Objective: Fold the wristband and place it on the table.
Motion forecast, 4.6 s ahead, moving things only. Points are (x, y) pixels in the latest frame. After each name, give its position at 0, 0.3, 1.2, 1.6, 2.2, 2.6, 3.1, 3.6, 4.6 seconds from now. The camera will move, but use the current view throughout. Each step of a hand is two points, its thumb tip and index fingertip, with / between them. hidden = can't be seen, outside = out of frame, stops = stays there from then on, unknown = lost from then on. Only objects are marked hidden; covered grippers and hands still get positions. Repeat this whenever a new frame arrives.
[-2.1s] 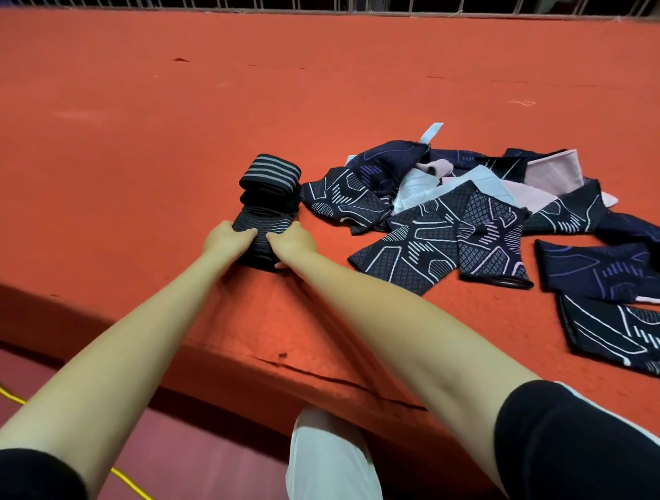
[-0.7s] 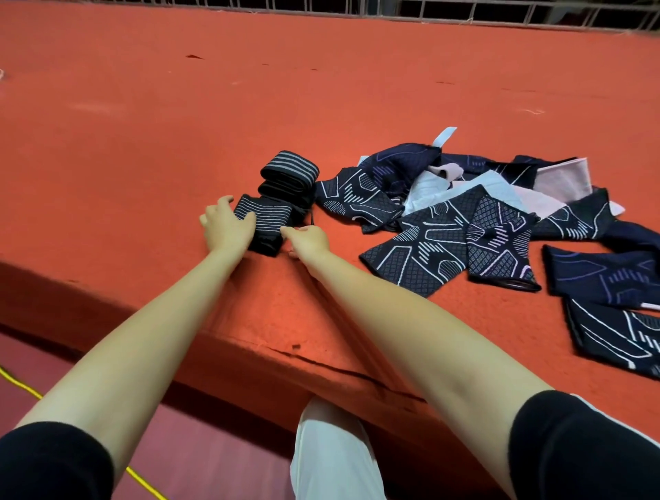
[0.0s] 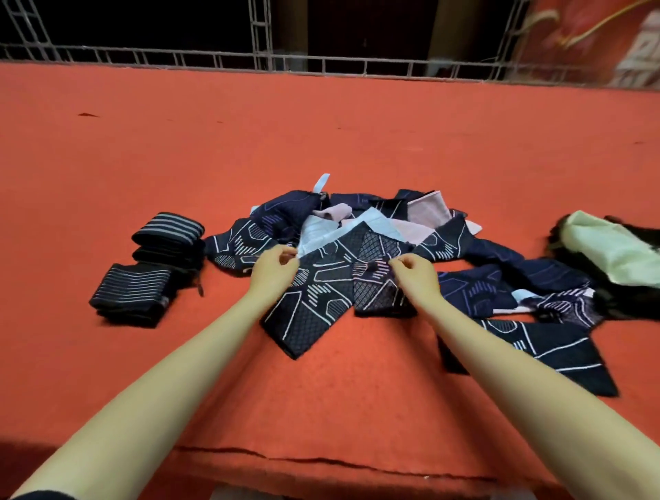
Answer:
dark wristband with lilac pattern: (379, 274) (379, 274) (385, 267) (376, 263) (397, 371) (366, 376) (363, 374) (360, 373) (254, 333)
left hand: (295, 261)/(297, 253) (317, 241)/(312, 231) (337, 251)/(321, 237) (369, 283)/(363, 273) (332, 354)/(332, 345) (324, 355)/(335, 356) (343, 365)/(329, 383) (338, 381)/(323, 341) (230, 325)/(228, 314)
right hand: (391, 263)/(387, 273) (426, 238)/(422, 242) (398, 232)/(399, 227) (383, 227)/(390, 238) (451, 344)/(453, 345) (357, 361)/(363, 385) (382, 365)/(389, 346) (380, 364)/(387, 361) (268, 332)/(261, 329)

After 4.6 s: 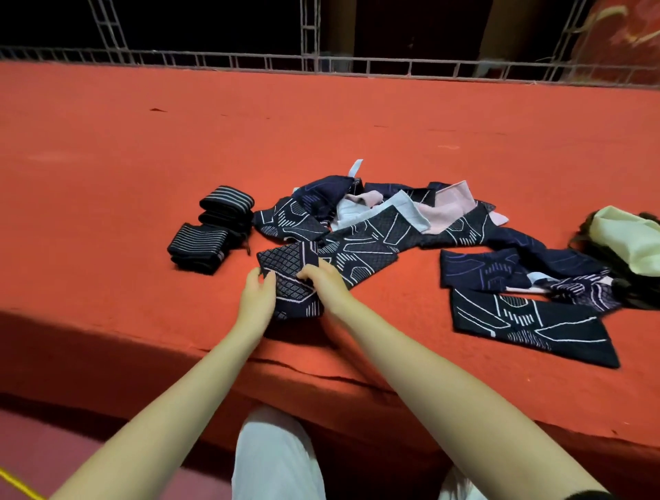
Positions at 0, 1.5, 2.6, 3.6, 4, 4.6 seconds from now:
dark wristband with lilac pattern: (290, 278) (244, 288) stops
black wristband with white pattern: (356, 258) (344, 258) (420, 317) (408, 313) (407, 309) (386, 309)
left hand: (271, 272)/(270, 266) (316, 284)/(307, 273) (357, 305)/(353, 287) (388, 297)/(368, 277) (401, 300)/(391, 298) (363, 298)/(350, 271)
right hand: (301, 279)/(296, 273) (384, 258)/(386, 256) (458, 314)/(460, 308) (416, 307)/(410, 288) (421, 302)/(428, 280) (389, 312)/(408, 287)

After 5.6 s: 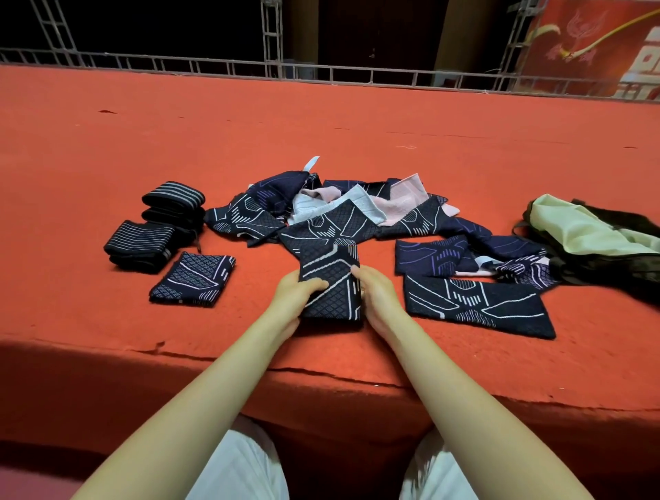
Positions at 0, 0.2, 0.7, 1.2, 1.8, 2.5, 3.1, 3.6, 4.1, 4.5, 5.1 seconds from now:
black wristband with white pattern: (330, 282) (317, 272) (230, 263) (186, 258) (194, 272) stops
black wristband with white lines: (475, 305) (475, 305) (475, 305) (475, 305) (475, 305) (475, 305) (449, 302) (407, 273) (374, 317) (377, 318) (360, 314)
left hand: (326, 287)/(328, 275) (312, 277)/(314, 252) (225, 265)/(228, 240) (176, 256)/(171, 236) (174, 267)/(173, 254) (346, 280)/(343, 265) (423, 296)/(410, 267) (366, 249)/(352, 225) (305, 289)/(324, 297) (378, 328)/(380, 310) (355, 305)/(347, 281)
right hand: (348, 270)/(341, 269) (334, 249)/(322, 253) (256, 235)/(263, 240) (212, 246)/(229, 233) (213, 262)/(232, 242) (413, 265)/(404, 262) (463, 305)/(493, 287) (463, 261)/(464, 272) (465, 304)/(445, 312) (430, 312)/(435, 300) (381, 318)/(369, 294)

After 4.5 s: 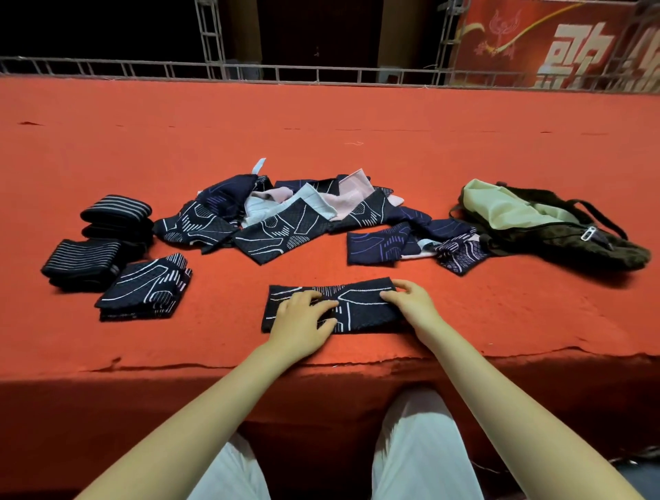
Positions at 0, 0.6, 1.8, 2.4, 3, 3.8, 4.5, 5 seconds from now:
black wristband with white lines: (336, 307) (318, 305) (269, 299) (142, 268) (136, 285) stops
black wristband with white pattern: (283, 232) (283, 232) (283, 232) (283, 232) (283, 232) (281, 228) (281, 282) (317, 279)
left hand: (334, 315)/(336, 299) (311, 297)/(302, 275) (247, 291)/(233, 264) (105, 274)/(106, 255) (167, 261)/(178, 246) (266, 243)/(259, 247) (254, 302)/(266, 295) (269, 288)/(263, 261)
right hand: (379, 294)/(385, 283) (335, 305)/(323, 285) (280, 297)/(278, 290) (171, 266)/(168, 267) (225, 268)/(218, 262) (323, 245)/(320, 243) (313, 277)/(325, 270) (356, 261)/(356, 263)

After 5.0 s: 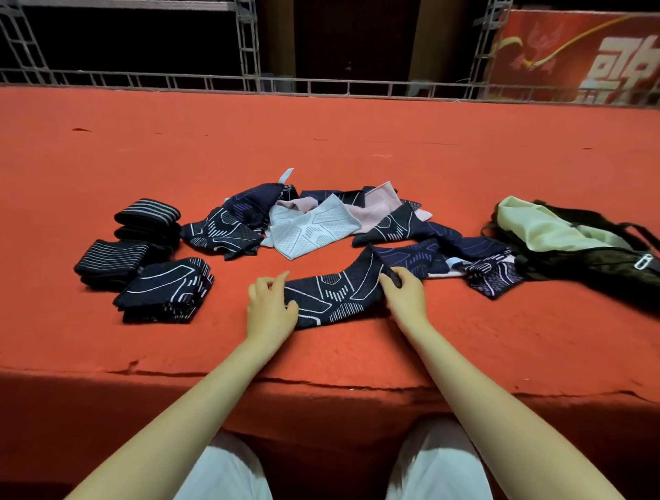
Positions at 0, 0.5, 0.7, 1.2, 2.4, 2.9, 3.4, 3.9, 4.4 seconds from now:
black wristband with white pattern: (338, 294) (322, 298) (317, 299) (326, 298) (307, 293) (253, 256) (180, 264) (157, 278) (157, 278)
left hand: (289, 300)/(284, 271) (297, 298)/(303, 290) (298, 294)/(303, 285) (321, 291)/(319, 272) (288, 299)/(284, 277) (219, 258)/(215, 250) (138, 260)/(138, 251) (187, 257)/(194, 243) (342, 287)/(346, 275)
right hand: (381, 277)/(380, 279) (341, 276)/(338, 280) (334, 288)/(323, 292) (343, 296)/(341, 281) (313, 296)/(315, 292) (249, 257)/(246, 244) (181, 266)/(192, 276) (235, 262)/(234, 270) (439, 270)/(434, 272)

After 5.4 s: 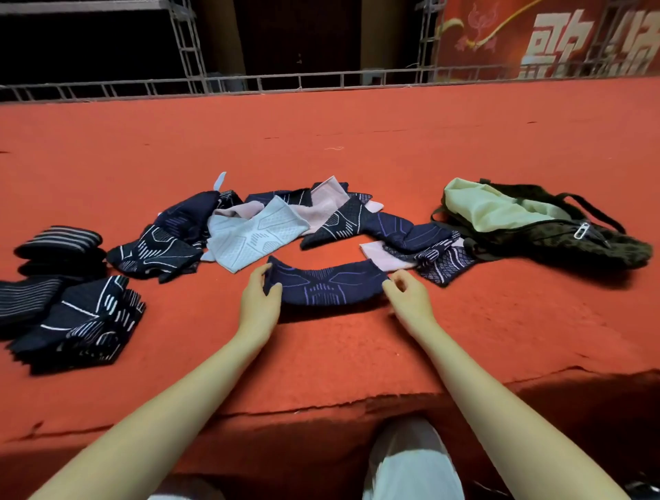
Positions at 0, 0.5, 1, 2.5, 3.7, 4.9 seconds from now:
navy wristband with purple pattern: (328, 285) (307, 306) (282, 311) (279, 310) (215, 273) (34, 318)
left hand: (276, 285)/(273, 263) (253, 315)/(250, 292) (245, 315)/(247, 300) (257, 314)/(250, 284) (199, 279)/(216, 287) (127, 281)/(137, 263)
right hand: (386, 283)/(392, 292) (347, 289)/(352, 294) (296, 302)/(293, 311) (306, 292)/(310, 293) (227, 269)/(229, 268) (218, 286)/(212, 288)

